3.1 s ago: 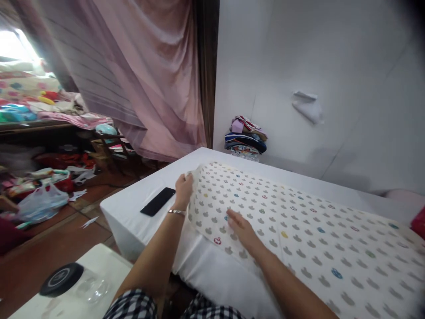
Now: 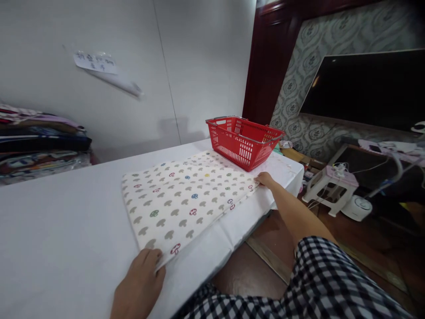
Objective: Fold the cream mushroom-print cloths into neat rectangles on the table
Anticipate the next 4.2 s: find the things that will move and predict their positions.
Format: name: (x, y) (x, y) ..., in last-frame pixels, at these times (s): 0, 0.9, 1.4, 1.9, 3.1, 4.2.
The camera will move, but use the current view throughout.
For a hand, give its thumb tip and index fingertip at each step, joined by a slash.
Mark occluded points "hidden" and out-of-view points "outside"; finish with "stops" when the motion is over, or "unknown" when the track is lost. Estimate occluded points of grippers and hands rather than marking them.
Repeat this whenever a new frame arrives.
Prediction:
cream mushroom-print cloth: (189, 193) (190, 193) (195, 193) (189, 188) (61, 159) (96, 241)
left hand: (158, 260)/(161, 257) (153, 266)/(154, 267) (156, 273)/(153, 252) (107, 250)/(110, 231) unknown
right hand: (253, 177)/(255, 178) (257, 182)/(258, 184) (256, 178)/(257, 179) (248, 150)/(246, 147) (180, 140)/(180, 137) (197, 228)/(197, 231)

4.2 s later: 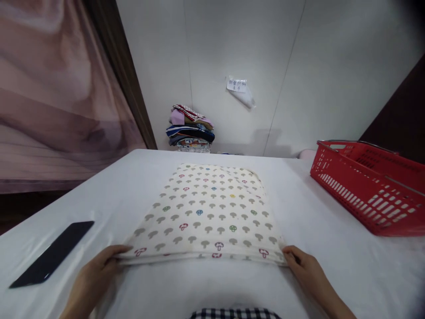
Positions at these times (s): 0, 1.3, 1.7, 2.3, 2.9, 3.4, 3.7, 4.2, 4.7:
cream mushroom-print cloth: (211, 206) (212, 204) (219, 153) (231, 174) (231, 207) (229, 208) (230, 206) (230, 203) (227, 200)
right hand: (285, 254)/(282, 257) (295, 235)/(292, 237) (288, 126)/(290, 126) (306, 170)/(308, 172) (316, 248)/(312, 247) (288, 240)/(285, 236) (245, 229)/(238, 225) (242, 234)/(234, 220) (243, 217)/(237, 216)

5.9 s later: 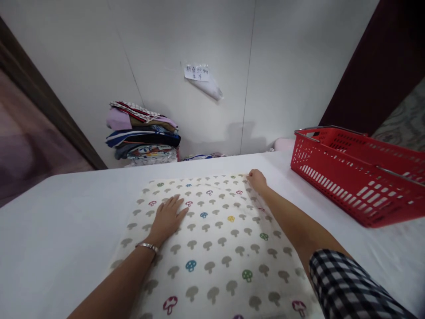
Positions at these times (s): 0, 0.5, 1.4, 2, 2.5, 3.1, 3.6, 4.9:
cream mushroom-print cloth: (207, 236) (209, 236) (208, 235) (204, 251) (207, 245) (196, 262) (196, 261) hidden
left hand: (185, 209)/(183, 200) (186, 209)/(184, 200) (184, 208)/(183, 200) (219, 205)/(221, 209) (219, 207)/(222, 209) (218, 207)/(220, 209) (216, 207)/(221, 210) (188, 192)/(188, 189)
right hand: (250, 177)/(248, 178) (247, 177)/(246, 177) (236, 183)/(234, 185) (224, 206)/(220, 212) (248, 176)/(247, 178) (221, 201)/(224, 206) (221, 212)/(224, 214) unknown

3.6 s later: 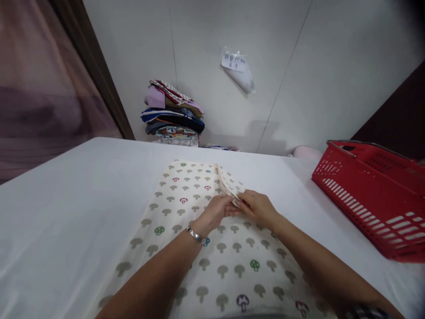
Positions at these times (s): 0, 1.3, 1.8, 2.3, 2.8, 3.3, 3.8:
cream mushroom-print cloth: (214, 236) hidden (219, 220) stops
left hand: (236, 195)/(240, 199) (208, 176)/(207, 173) (197, 172)/(193, 165) (188, 169)/(183, 163) (192, 171)/(187, 162) (185, 178)/(184, 169) (183, 197)/(185, 185)

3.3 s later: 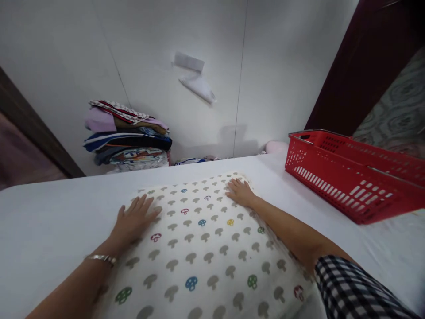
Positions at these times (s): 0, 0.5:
left hand: (156, 209)/(154, 197) (156, 234)/(157, 217)
right hand: (225, 191)/(226, 182) (232, 214)/(232, 200)

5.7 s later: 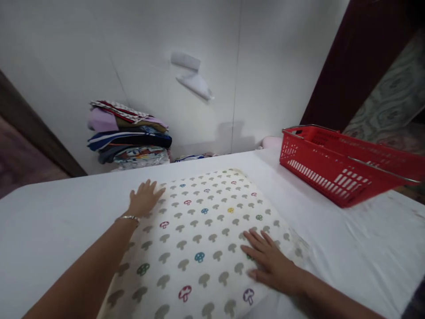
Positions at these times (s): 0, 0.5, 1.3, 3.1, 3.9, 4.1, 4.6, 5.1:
cream mushroom-print cloth: (206, 232) (202, 232) (201, 239) (201, 239) (201, 240) (202, 240) (206, 234) (209, 232)
left hand: (161, 190)/(157, 184) (222, 211)/(219, 200) (226, 213)/(224, 201) (226, 212)/(223, 201) (226, 212)/(224, 201) (226, 212)/(224, 200) (217, 199)/(214, 192) (187, 188)/(182, 182)
right hand: (254, 273)/(242, 247) (256, 179)/(254, 179) (252, 180)/(250, 180) (247, 180)/(247, 183) (247, 181)/(249, 181) (248, 180)/(248, 181) (251, 178)/(250, 177) (248, 179)/(248, 180)

